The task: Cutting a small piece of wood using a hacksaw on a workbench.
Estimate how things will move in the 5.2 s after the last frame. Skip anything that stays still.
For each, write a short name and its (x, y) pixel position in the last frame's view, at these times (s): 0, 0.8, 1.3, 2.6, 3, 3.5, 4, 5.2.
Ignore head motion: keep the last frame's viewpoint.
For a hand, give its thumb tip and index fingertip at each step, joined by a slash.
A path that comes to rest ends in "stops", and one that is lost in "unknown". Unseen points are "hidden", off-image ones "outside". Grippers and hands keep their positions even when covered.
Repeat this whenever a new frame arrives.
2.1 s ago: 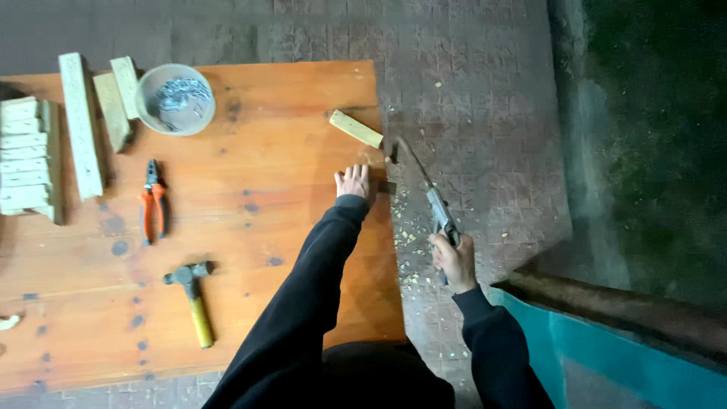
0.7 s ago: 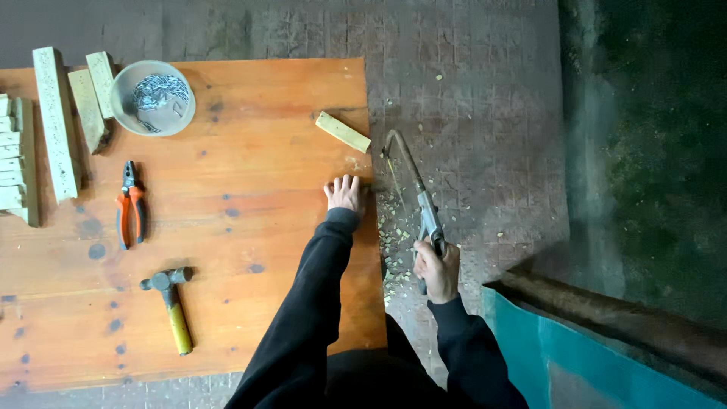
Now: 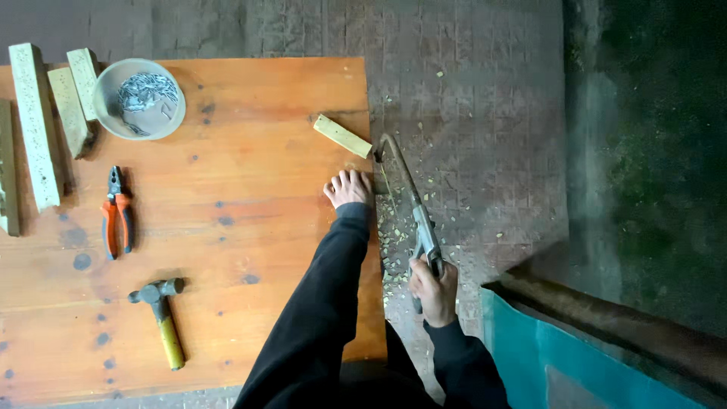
hacksaw with grey handle: (418, 212) (419, 213) (409, 211) (408, 186) (403, 171) (404, 170) (404, 174) (388, 157)
right hand: (411, 258)/(419, 285) (414, 265)/(422, 288) (403, 264)/(403, 280) (399, 226)/(404, 249) (396, 206)/(400, 222) (396, 210)/(399, 227) (395, 214)/(399, 231) (383, 195)/(388, 208)

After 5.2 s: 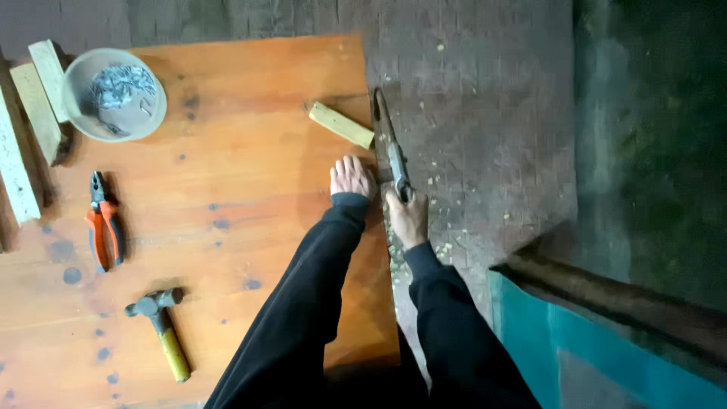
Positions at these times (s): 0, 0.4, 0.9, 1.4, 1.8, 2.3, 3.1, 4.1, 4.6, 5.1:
hacksaw with grey handle: (394, 153) (398, 179) (398, 147) (415, 192) (395, 148) (414, 216) (401, 143) (400, 144) (407, 201) (412, 201)
right hand: (390, 195)/(396, 210) (393, 229)/(397, 245) (394, 183)/(396, 194) (404, 241)/(407, 259) (389, 189)/(392, 197) (406, 270)/(410, 295) (392, 165)/(391, 186) (391, 176)/(394, 189) (398, 252)/(401, 274) (403, 243)/(408, 249)

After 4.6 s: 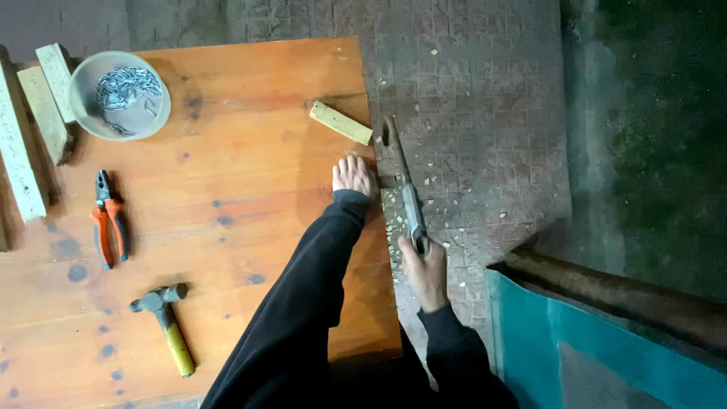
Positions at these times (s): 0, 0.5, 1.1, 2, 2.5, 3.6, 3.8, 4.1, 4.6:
hacksaw with grey handle: (408, 192) (413, 191) (412, 184) (420, 184) (421, 174) (407, 177) (413, 194) (419, 171) (418, 163)
left hand: (368, 173)/(358, 162) (374, 173)/(365, 166) (380, 188)/(369, 167) (378, 186)/(370, 168) (380, 186)/(370, 167) (379, 188)/(370, 167) (380, 186)/(372, 166) stops
right hand: (401, 241)/(405, 263) (406, 232)/(410, 238) (407, 221)/(405, 246) (415, 215)/(414, 241) (415, 201)/(409, 216) (403, 217)/(404, 239) (407, 237)/(406, 261) (414, 203)/(414, 226) (410, 187)/(418, 205)

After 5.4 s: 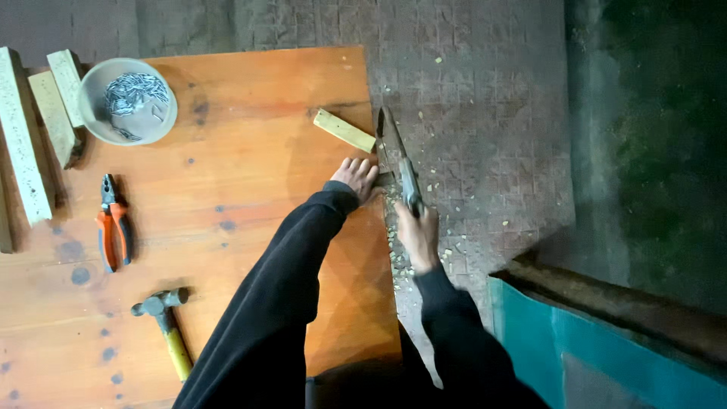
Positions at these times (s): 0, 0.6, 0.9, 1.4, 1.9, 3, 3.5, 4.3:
hacksaw with grey handle: (406, 168) (409, 192) (405, 200) (407, 200) (405, 204) (390, 159) (409, 188) (409, 187)
left hand: (380, 193)/(373, 172) (377, 196)/(371, 174) (376, 186)/(359, 178) (370, 180)/(360, 168) (366, 184)/(357, 177) (368, 186)/(359, 178) (371, 190)/(359, 177) (369, 192)/(360, 181)
right hand: (399, 206)/(399, 218) (401, 231)/(405, 255) (395, 242)/(400, 268) (398, 243)/(408, 265) (399, 241)/(403, 273) (384, 189)/(387, 206) (403, 217)/(406, 241) (401, 218)/(401, 243)

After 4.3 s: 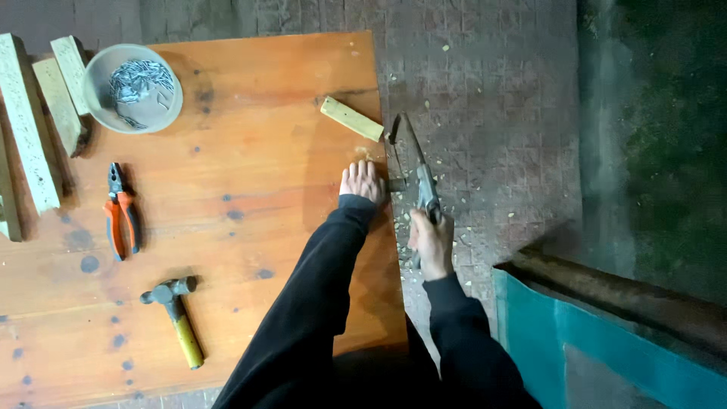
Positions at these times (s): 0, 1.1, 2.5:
hacksaw with grey handle: (424, 177) (448, 162) (428, 170)
right hand: (415, 209)/(416, 235) (439, 202)/(443, 229) (420, 198)/(424, 216)

